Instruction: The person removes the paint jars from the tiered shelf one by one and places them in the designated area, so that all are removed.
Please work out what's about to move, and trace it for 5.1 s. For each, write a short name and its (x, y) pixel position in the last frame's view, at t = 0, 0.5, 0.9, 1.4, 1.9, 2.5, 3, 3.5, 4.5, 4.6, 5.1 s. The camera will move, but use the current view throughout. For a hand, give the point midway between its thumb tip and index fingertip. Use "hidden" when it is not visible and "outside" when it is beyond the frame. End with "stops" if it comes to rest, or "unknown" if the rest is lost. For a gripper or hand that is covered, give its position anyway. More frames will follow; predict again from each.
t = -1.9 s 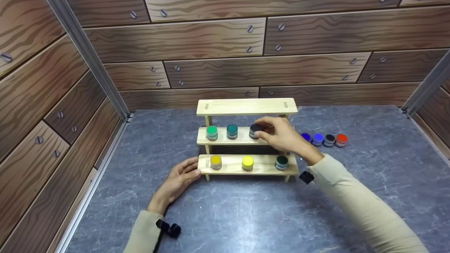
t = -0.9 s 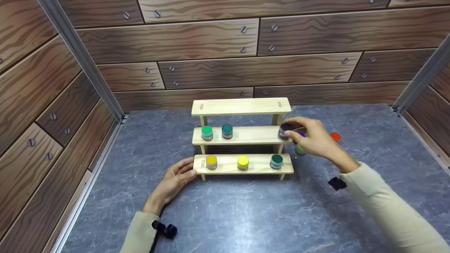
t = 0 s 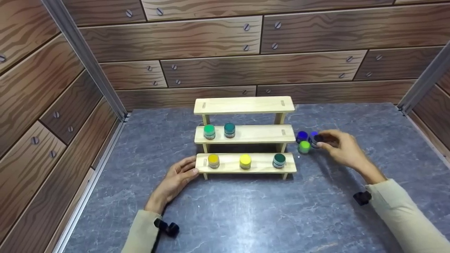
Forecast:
teal paint jar: (229, 130) (229, 130) (229, 130) (229, 130) (229, 130) (229, 130) (229, 130) (230, 130) (272, 126) (277, 127) (300, 129)
right hand: (321, 142) (319, 148) (320, 149) (320, 141) (300, 129) (263, 127) (240, 130) (234, 132) (276, 127) (281, 127) (304, 130)

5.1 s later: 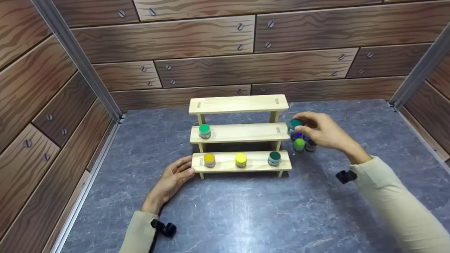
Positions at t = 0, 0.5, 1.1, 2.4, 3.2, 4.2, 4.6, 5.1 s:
teal paint jar: (295, 126) (318, 133) (324, 142) stops
right hand: (298, 128) (321, 134) (327, 141) (314, 127) (253, 126) (216, 130) (210, 133) (210, 135)

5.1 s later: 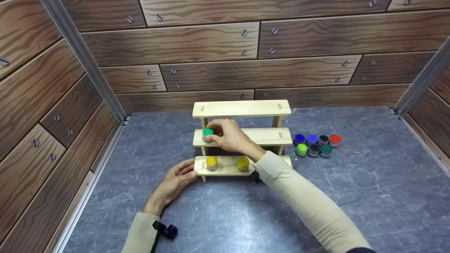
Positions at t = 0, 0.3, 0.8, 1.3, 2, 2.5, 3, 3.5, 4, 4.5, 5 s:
emerald green paint jar: (207, 135) (219, 134) (245, 125) (269, 125) (305, 129) (325, 136) (338, 143) (339, 149) stops
right hand: (213, 138) (223, 137) (249, 129) (272, 128) (308, 130) (327, 137) (341, 143) (341, 149) (341, 151) (342, 147) (326, 147)

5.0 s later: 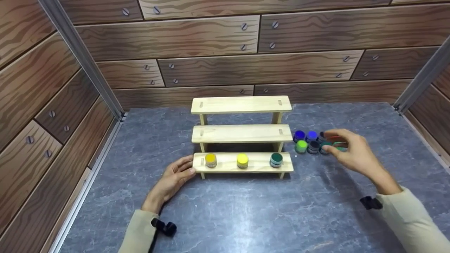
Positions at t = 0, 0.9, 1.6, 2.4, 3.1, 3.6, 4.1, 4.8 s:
dark green paint jar: (276, 160) (276, 160) (276, 160) (301, 155) (309, 157) stops
right hand: (327, 143) (288, 158) (278, 161) (303, 157) (312, 157) (312, 158) (297, 154) (249, 163)

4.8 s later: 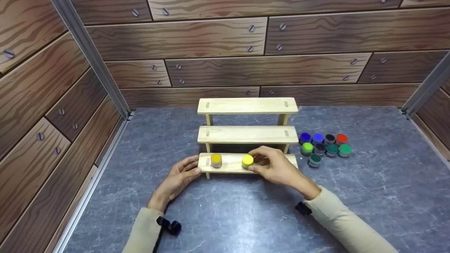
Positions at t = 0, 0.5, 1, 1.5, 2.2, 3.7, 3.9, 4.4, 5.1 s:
bright yellow paint jar: (247, 162) (248, 161) (276, 160) (304, 156) (329, 156) (330, 160) stops
right hand: (254, 164) (253, 164) (281, 162) (307, 157) (333, 157) (330, 152) (317, 151) (276, 155) (236, 161)

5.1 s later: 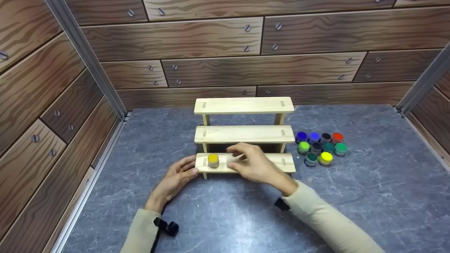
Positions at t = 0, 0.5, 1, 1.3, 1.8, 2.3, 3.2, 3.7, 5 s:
ochre yellow paint jar: (213, 161) (213, 161) (216, 161) (227, 161) (254, 158) (280, 158) (315, 153) (330, 151) (338, 159)
right hand: (233, 161) (219, 162) (221, 163) (233, 162) (260, 161) (284, 160) (319, 154) (334, 152) (344, 159)

